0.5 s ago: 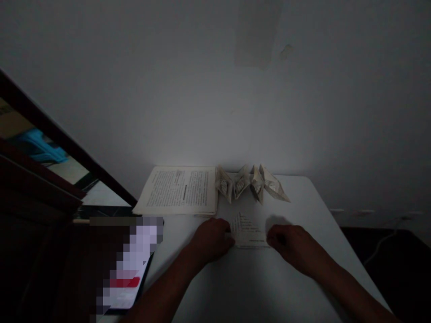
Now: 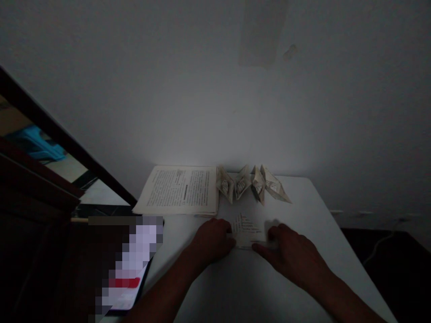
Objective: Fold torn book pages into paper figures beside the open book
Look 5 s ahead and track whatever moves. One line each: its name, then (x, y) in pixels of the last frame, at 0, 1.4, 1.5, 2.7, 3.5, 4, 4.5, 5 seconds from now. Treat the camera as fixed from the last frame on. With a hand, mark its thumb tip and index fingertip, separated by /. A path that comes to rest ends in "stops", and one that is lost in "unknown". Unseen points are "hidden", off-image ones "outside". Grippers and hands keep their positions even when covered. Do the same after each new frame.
printed book page folded into a triangle: (244, 233) (245, 233) (244, 233) (242, 233) (253, 220) (252, 228) (250, 230) (246, 238)
left hand: (232, 240)/(230, 236) (231, 241)/(230, 235) (231, 241)/(230, 235) (235, 247)/(234, 241) (240, 237)/(235, 238) (240, 233)/(234, 243) (238, 227)/(231, 240) (228, 219)/(227, 226)
right hand: (257, 244)/(270, 243) (282, 243)/(271, 243) (283, 244)/(273, 239) (249, 227)/(244, 216) (254, 221)/(264, 208) (244, 233)/(246, 228) (243, 233)/(243, 224) (239, 240)/(240, 231)

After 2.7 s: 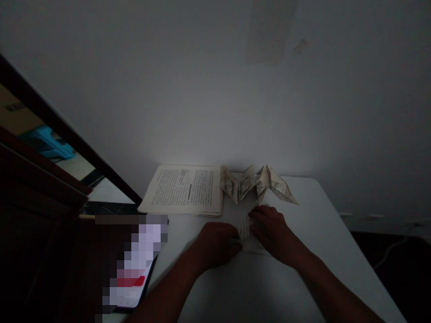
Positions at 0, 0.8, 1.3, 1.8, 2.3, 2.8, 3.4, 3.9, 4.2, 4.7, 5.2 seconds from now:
printed book page folded into a triangle: (246, 234) (259, 222) (257, 229) (255, 232) (251, 240) (252, 240) (256, 238) (258, 244) (258, 243) (260, 238) (259, 238)
left hand: (239, 249)/(239, 242) (245, 239)/(240, 239) (245, 235)/(239, 244) (243, 228)/(236, 241) (232, 220)/(231, 227) (219, 206)/(222, 201) (233, 233)/(229, 216) (231, 232)/(228, 231) (228, 223)/(221, 215) (240, 229)/(237, 235) (217, 210)/(224, 213)
right hand: (254, 228)/(249, 217) (259, 222)/(270, 209) (249, 234)/(251, 229) (248, 234)/(248, 225) (244, 242)/(244, 232) (245, 242)/(248, 235) (251, 243)/(253, 236) (255, 254)/(256, 246) (253, 251)/(258, 244) (256, 246)/(259, 239) (255, 246)/(259, 242)

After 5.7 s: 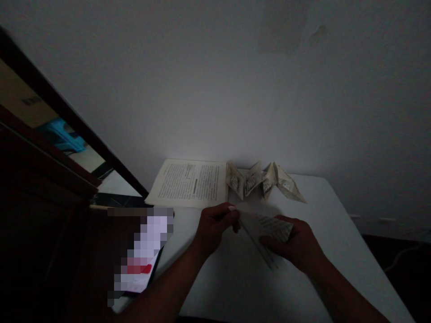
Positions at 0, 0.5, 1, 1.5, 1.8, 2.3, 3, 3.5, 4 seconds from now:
printed book page folded into a triangle: (267, 232) (261, 236) (256, 265) (257, 266) (256, 262) (259, 265) (256, 264) stops
left hand: (238, 214)/(239, 222) (232, 211)/(235, 212) (236, 223)/(235, 227) (244, 219)/(250, 219) (250, 223)/(249, 235) (252, 222)/(251, 237) (254, 226)/(249, 236) (256, 229)/(253, 239) (255, 231)/(249, 242)
right hand: (262, 239)/(266, 236) (262, 239)/(258, 235) (260, 255)/(249, 237) (256, 240)/(263, 245) (257, 237)/(270, 244) (258, 238)/(267, 244) (256, 240)/(272, 246) (256, 234)/(269, 247) (259, 233)/(268, 247)

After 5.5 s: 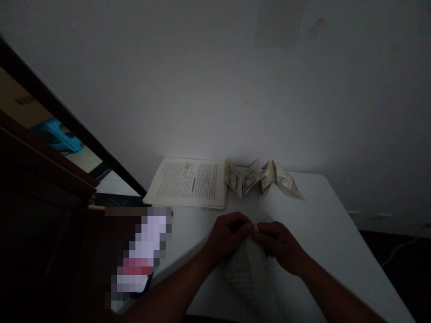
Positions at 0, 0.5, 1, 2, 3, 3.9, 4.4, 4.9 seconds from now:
printed book page folded into a triangle: (250, 270) (250, 274) (250, 265) (254, 259) (256, 250) (261, 247) (261, 245) (265, 244)
left hand: (252, 227)/(251, 232) (256, 231)/(255, 235) (252, 228)/(252, 235) (251, 226)/(251, 233) (252, 220)/(247, 232) (258, 231)/(251, 240) (260, 235)/(249, 246) (264, 249)/(253, 254)
right hand: (253, 236)/(264, 251) (251, 239)/(251, 253) (256, 229)/(267, 245) (256, 227)/(258, 233) (259, 219)/(258, 229) (263, 217)/(263, 227) (262, 215)/(261, 224) (266, 213)/(264, 221)

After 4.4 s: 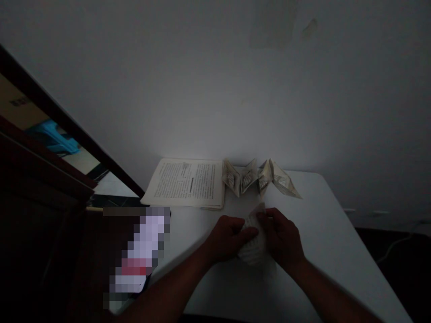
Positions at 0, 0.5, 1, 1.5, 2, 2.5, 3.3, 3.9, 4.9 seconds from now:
printed book page folded into a triangle: (258, 243) (262, 243) (264, 233) (259, 228) (258, 221) (257, 222) (226, 197) stops
left hand: (257, 233)/(247, 245) (260, 247)/(250, 252) (256, 251)/(242, 238) (260, 238)/(256, 245) (258, 230)/(251, 248) (263, 242)/(253, 254) (237, 209)/(238, 232) (244, 215)/(244, 238) (247, 219)/(246, 229)
right hand: (259, 214)/(258, 223) (262, 212)/(261, 220) (270, 206)/(271, 215) (277, 207)/(268, 210) (263, 212)/(261, 219) (264, 210)/(260, 215) (258, 226)/(254, 217) (256, 225)/(255, 224) (255, 220)/(254, 217)

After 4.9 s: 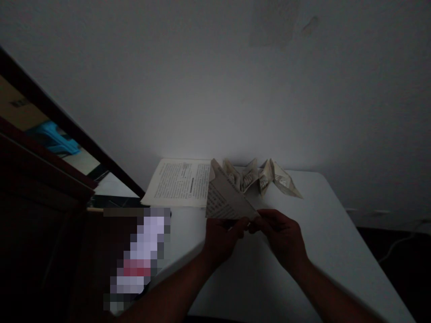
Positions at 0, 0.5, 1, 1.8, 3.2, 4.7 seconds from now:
printed book page folded into a triangle: (226, 198) (232, 198) (231, 202) (226, 201) (235, 202) (238, 213)
left hand: (248, 219)/(247, 230) (251, 224)/(250, 231) (249, 223)/(245, 238) (245, 222)/(242, 235) (247, 220)/(236, 248) (252, 228)/(237, 203)
right hand: (256, 220)/(255, 217) (256, 220)/(255, 223) (255, 222)/(254, 227) (253, 228)/(253, 235) (253, 230)/(256, 238) (253, 237)/(253, 240)

